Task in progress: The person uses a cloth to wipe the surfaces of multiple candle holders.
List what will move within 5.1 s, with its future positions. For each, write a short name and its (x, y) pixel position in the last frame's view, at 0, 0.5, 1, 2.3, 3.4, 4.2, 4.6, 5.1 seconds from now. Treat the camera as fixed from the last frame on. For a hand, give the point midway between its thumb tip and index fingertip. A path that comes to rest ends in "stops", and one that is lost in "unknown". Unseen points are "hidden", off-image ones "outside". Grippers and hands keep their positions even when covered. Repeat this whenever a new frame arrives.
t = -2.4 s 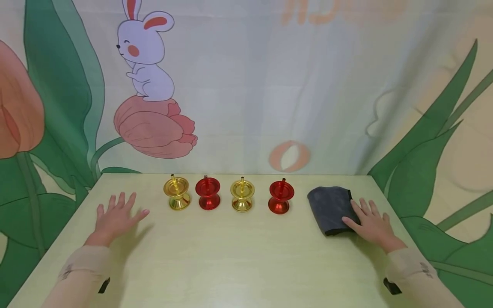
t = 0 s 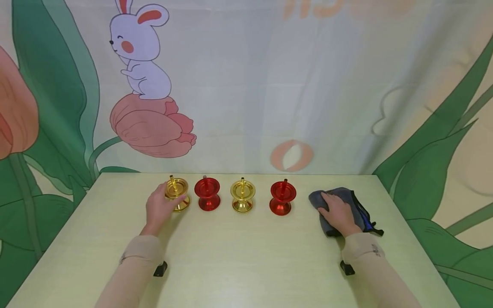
gold candle holder: (178, 193) (176, 195) (178, 194) (220, 210) (246, 230) (246, 224) (245, 225) (243, 229)
dark gray cloth: (339, 211) (342, 212) (347, 208) (309, 210) (281, 225) (279, 233) (281, 233) (282, 240)
left hand: (183, 187) (180, 187) (183, 185) (223, 202) (253, 219) (255, 213) (253, 218) (254, 223)
right hand: (315, 197) (320, 195) (336, 186) (303, 183) (262, 199) (267, 201) (270, 203) (261, 221)

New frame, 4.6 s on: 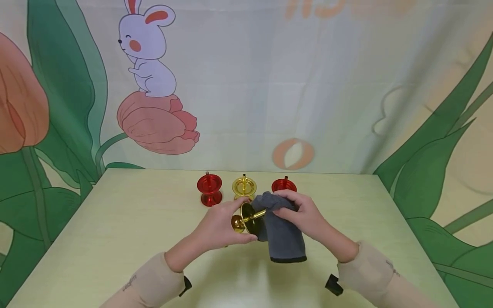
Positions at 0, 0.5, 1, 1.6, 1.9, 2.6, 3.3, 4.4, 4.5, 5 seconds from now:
dark gray cloth: (280, 227) (281, 233) (277, 232) (280, 244) stops
right hand: (270, 198) (261, 215) (259, 222) (259, 217) (259, 220) (260, 216) (262, 214) (261, 220) stops

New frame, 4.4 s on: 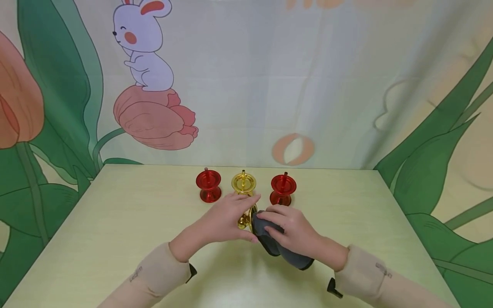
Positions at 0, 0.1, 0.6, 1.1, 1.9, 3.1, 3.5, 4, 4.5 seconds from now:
right hand: (260, 217) (260, 215) (259, 216) (261, 217) (271, 208) (266, 210) (266, 209) (268, 206) (269, 204)

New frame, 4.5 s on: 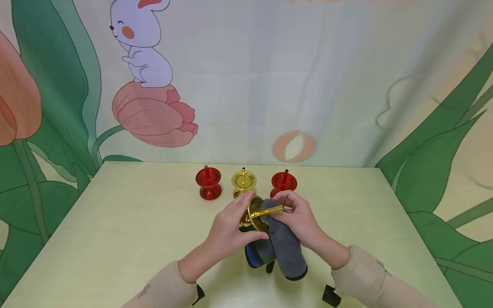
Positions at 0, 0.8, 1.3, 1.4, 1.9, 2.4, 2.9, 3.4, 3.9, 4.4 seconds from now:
gold candle holder: (253, 216) (254, 218) (250, 224) (250, 222) (252, 206) (249, 216) (251, 221) (237, 202) (239, 202) (246, 208)
dark gray cloth: (280, 239) (281, 240) (280, 240) (279, 237) (275, 230) (279, 232) (278, 222) (268, 221) (263, 232) (267, 232)
left hand: (262, 210) (260, 210) (256, 206) (255, 204) (255, 201) (258, 206) (253, 207) (235, 188) (237, 191) (243, 192)
right hand: (269, 202) (269, 204) (267, 203) (266, 201) (267, 193) (265, 196) (267, 189) (265, 194) (259, 201) (262, 198)

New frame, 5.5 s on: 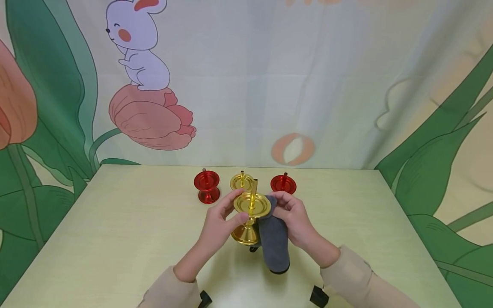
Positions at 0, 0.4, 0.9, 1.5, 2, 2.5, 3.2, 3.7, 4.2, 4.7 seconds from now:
gold candle holder: (250, 213) (252, 208) (252, 209) (254, 209) (250, 217) (235, 226) (187, 193) (179, 182) (174, 183) (171, 186)
dark gray cloth: (273, 234) (274, 231) (274, 232) (277, 231) (274, 235) (273, 234) (283, 235) (286, 236) stops
left hand: (247, 197) (245, 193) (250, 197) (248, 195) (248, 202) (235, 210) (188, 182) (180, 172) (176, 173) (174, 179)
right hand: (266, 200) (270, 197) (269, 197) (270, 197) (265, 201) (268, 203) (279, 204) (282, 204) stops

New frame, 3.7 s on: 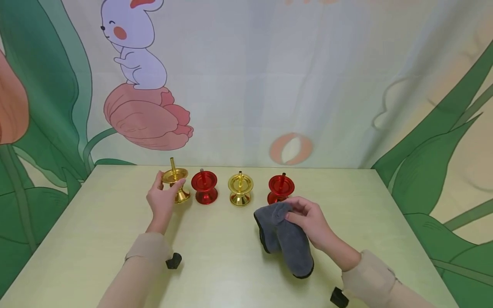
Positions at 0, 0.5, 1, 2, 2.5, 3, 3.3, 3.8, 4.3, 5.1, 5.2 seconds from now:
gold candle holder: (176, 182) (171, 183) (168, 186) stops
red candle holder: (205, 187) (205, 187) (205, 187) (205, 187) (205, 187) (204, 186) (208, 190) (221, 205) (238, 218) stops
dark gray cloth: (285, 236) (288, 236) (288, 237) (291, 236) (292, 237) (291, 236) (289, 236) (284, 226) (276, 220) (271, 229) (271, 231)
left hand: (178, 172) (174, 174) (171, 179) (204, 180) (207, 178) (207, 177) (211, 182) (225, 197) (242, 210) (248, 212) (248, 213)
right hand: (281, 205) (283, 205) (283, 205) (289, 205) (289, 205) (288, 204) (286, 204) (284, 195) (274, 189) (258, 205) (257, 206)

